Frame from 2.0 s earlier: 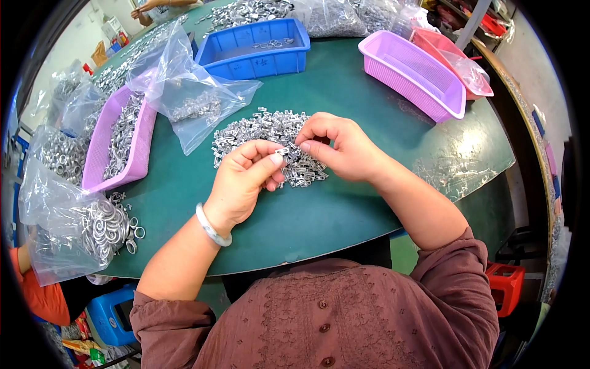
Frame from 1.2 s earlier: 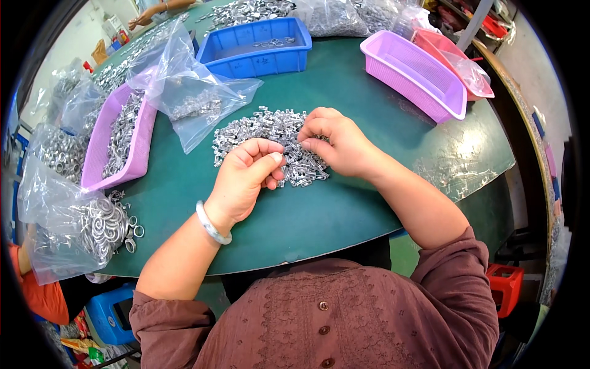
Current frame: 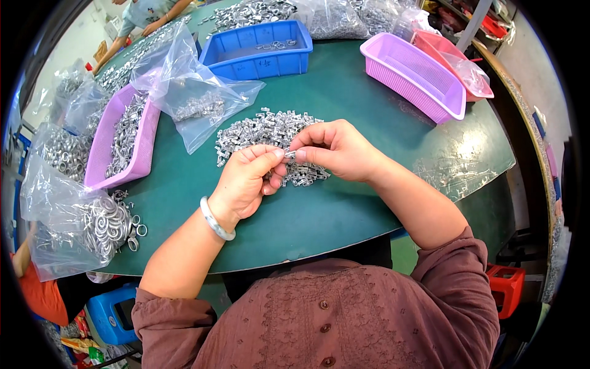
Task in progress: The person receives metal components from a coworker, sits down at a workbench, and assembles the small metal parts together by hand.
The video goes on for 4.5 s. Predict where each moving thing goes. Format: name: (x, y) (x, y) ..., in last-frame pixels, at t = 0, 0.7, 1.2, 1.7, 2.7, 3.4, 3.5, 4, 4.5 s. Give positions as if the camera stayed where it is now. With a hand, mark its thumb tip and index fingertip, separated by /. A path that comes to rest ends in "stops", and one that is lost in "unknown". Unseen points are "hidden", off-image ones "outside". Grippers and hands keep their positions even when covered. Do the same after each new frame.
left hand: (278, 150)/(283, 157) (275, 149)/(284, 157) (275, 149)/(282, 154) (272, 149)/(279, 148) (283, 161)/(288, 162) (285, 160)/(287, 161) (285, 160)/(287, 159) (282, 158)/(284, 157) (270, 149)/(275, 152)
right hand: (298, 158)/(292, 154) (298, 157)/(296, 153) (301, 157)/(296, 151) (307, 155)/(302, 149) (308, 165)/(308, 160) (303, 151)/(306, 153) (303, 151)/(307, 153) (312, 148)/(312, 146) (312, 152)/(310, 148)

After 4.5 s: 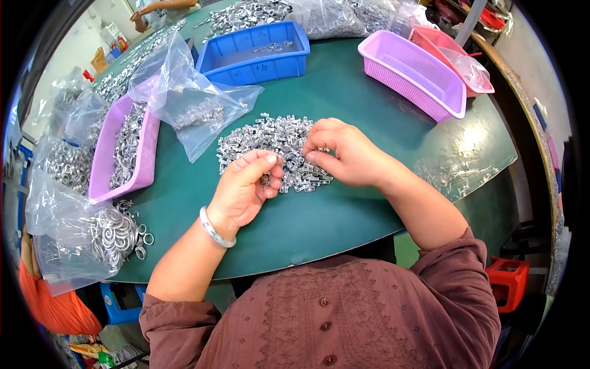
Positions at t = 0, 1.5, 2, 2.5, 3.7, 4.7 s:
handful of small silver metal parts: hidden (271, 188) (266, 179) (262, 169) (276, 189) (275, 191)
left hand: (270, 156)/(276, 159) (280, 162)/(285, 170) (283, 165)/(286, 165) (258, 162)/(266, 151) (286, 162)/(295, 172) (280, 163)/(291, 178)
right hand: (312, 157)/(310, 153) (302, 168)/(292, 147) (309, 158)/(298, 147) (307, 169)/(303, 165) (298, 163)/(300, 161) (297, 164)/(295, 166)

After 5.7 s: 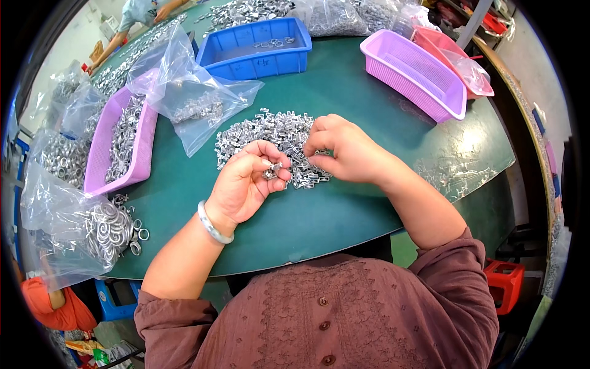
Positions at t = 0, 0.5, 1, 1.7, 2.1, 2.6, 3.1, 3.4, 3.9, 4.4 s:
handful of small silver metal parts: (272, 171) (270, 181) (271, 184) (273, 179) (269, 173) hidden hidden hidden (272, 185) hidden
left hand: (267, 155)/(276, 151) (279, 154)/(286, 163) (282, 163)/(287, 167) (279, 162)/(282, 160) (270, 157)/(274, 156) (279, 170)/(287, 155) (287, 167)/(290, 165) (287, 165)/(291, 165) (284, 161)/(289, 166) (287, 164)/(291, 159)
right hand: (316, 155)/(313, 153) (307, 165)/(304, 160) (304, 163)/(297, 152) (316, 154)/(309, 145) (312, 165)/(311, 164) (318, 165)/(316, 166) (316, 166)/(314, 164) (312, 166)/(312, 165) (303, 167)/(299, 158) (305, 166)/(305, 158)

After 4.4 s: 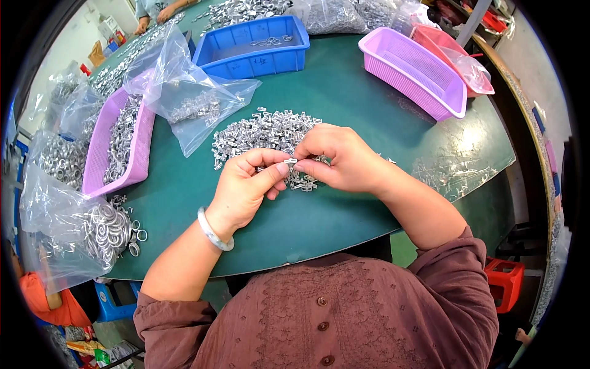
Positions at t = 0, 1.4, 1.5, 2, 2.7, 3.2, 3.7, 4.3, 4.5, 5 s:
handful of small silver metal parts: hidden (265, 179) (266, 181) (265, 177) (262, 171) (264, 185) (267, 187) (269, 184) (268, 182) (256, 169)
left hand: (285, 166)/(289, 161) (273, 155)/(279, 157) (275, 157)/(281, 162) (283, 164)/(285, 163) (260, 151)/(265, 152) (274, 156)/(277, 167) (278, 159)/(281, 170) (279, 162)/(285, 159) (275, 160)/(282, 157) (253, 148)/(265, 145)
right hand: (303, 168)/(303, 160) (302, 155)/(303, 153) (300, 157)/(302, 153) (304, 162)/(301, 154) (298, 176)/(301, 171) (304, 166)/(304, 163) (300, 170)/(298, 163) (305, 159)/(301, 152) (304, 158)/(301, 152) (298, 163)/(300, 163)

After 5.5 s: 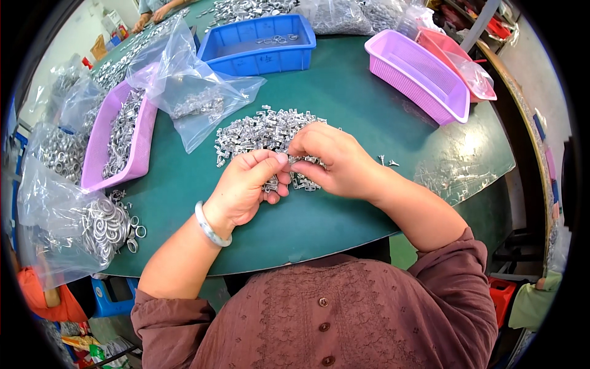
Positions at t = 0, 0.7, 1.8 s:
handful of small silver metal parts: (271, 184) (271, 183) (261, 163)
left hand: (280, 157)/(286, 166) (283, 158)/(285, 164) (255, 147)/(266, 143)
right hand: (298, 168)/(298, 155) (300, 165)/(301, 158) (297, 171)/(293, 169)

